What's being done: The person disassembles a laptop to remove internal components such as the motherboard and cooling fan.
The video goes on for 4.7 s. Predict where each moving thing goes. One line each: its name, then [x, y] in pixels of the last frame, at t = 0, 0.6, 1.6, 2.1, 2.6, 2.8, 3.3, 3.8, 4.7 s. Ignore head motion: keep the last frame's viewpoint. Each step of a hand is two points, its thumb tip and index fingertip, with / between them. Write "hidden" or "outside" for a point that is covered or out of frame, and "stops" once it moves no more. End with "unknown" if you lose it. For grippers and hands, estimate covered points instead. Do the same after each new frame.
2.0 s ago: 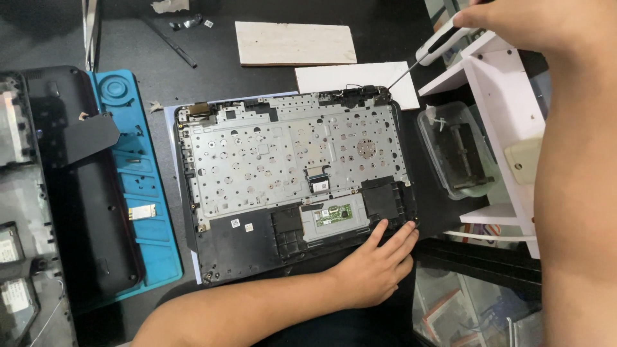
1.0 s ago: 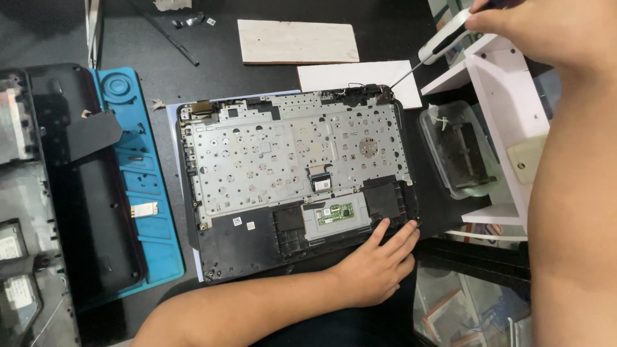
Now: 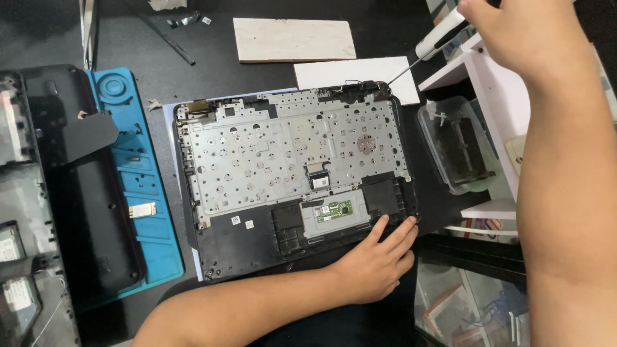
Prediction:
long screwdriver with black and blue handle: [443, 40] [450, 45] [456, 53] [456, 52] [447, 47] [447, 46] [441, 49] [466, 43] [347, 181]
left hand: [395, 286]/[406, 252] [395, 287]/[406, 254] [400, 291]/[409, 261] [400, 291]/[408, 261] [400, 290]/[408, 260] [400, 290]/[408, 260] [400, 289]/[409, 261] [403, 292]/[411, 263] [233, 275]/[209, 258]
right hand: [470, 8]/[485, 4] [470, 16]/[492, 8] [497, 35]/[497, 32] [491, 32]/[495, 31] [480, 21]/[489, 13] [467, 29]/[478, 16] [450, 27]/[464, 20] [504, 17]/[506, 30] [379, 162]/[386, 169]

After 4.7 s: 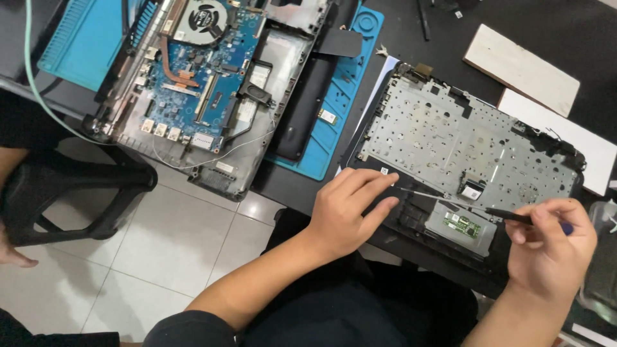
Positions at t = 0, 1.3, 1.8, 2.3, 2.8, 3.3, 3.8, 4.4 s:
long screwdriver with black and blue handle: [492, 211] [534, 262] [531, 250] [531, 252] [515, 209] [512, 66] [472, 40] [455, 26]
left hand: [393, 199]/[392, 175] [335, 105]/[330, 109] [405, 86]/[422, 62] [410, 88]/[415, 79] [407, 82]/[419, 73] [398, 101]/[422, 61] [393, 88]/[395, 67] [392, 85]/[387, 74]
right hand: [541, 213]/[544, 223] [579, 281]/[579, 287] [574, 278]/[578, 280] [573, 277]/[577, 280] [570, 226]/[566, 229] [563, 63]/[578, 53] [512, 17]/[505, 17] [489, 1]/[479, 10]

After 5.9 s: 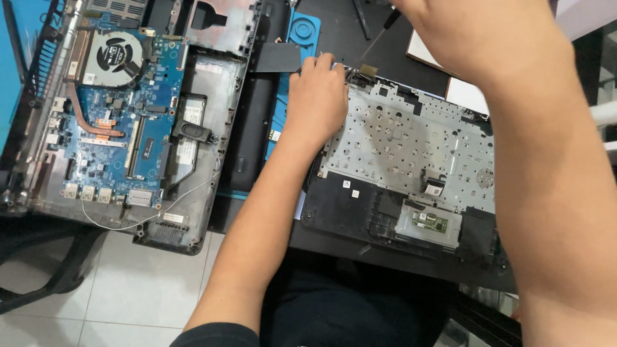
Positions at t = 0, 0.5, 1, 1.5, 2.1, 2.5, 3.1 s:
long screwdriver with black and blue handle: hidden hidden [358, 28] [312, 80] [394, 26] [381, 28] [380, 31]
left hand: [345, 88]/[338, 75] [344, 88]/[338, 75] [342, 89]/[337, 75] [358, 92]/[355, 57] [336, 86]/[340, 74] stops

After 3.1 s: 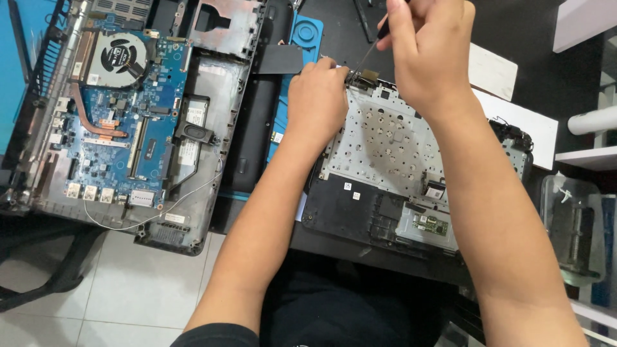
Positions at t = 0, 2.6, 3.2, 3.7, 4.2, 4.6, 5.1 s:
long screwdriver with black and blue handle: [383, 32] [391, 31] [407, 30] [499, 98] [496, 127] [503, 76] [421, 32]
left hand: [337, 85]/[343, 75] [345, 84]/[347, 76] [346, 83]/[345, 77] [294, 99]/[294, 93] [289, 122]/[285, 123] [336, 117]/[331, 101] [395, 155]/[390, 108]
right hand: outside/[393, 13] [409, 20]/[414, 2] [421, 10]/[444, 5] [545, 94]/[554, 91] [530, 123]/[529, 137] [572, 88]/[572, 80] [450, 9]/[455, 4]

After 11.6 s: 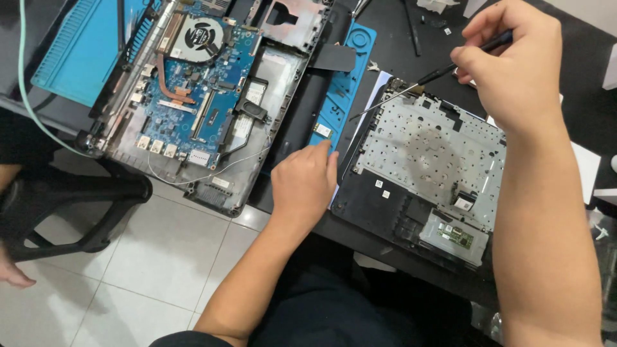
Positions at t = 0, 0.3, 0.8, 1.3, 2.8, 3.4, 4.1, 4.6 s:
long screwdriver with black and blue handle: [431, 77] [435, 84] [465, 99] [611, 256] [570, 228] stops
left hand: [338, 155]/[329, 149] [342, 127]/[332, 109] [342, 125]/[339, 125] [331, 125]/[325, 135] [395, 104]/[395, 90] [379, 107]/[370, 105] stops
right hand: [458, 49]/[467, 36] [460, 56]/[473, 46] [496, 87]/[512, 77] outside [543, 243]/[554, 246] [545, 228]/[544, 231] [531, 227]/[533, 237] [535, 230]/[539, 235]

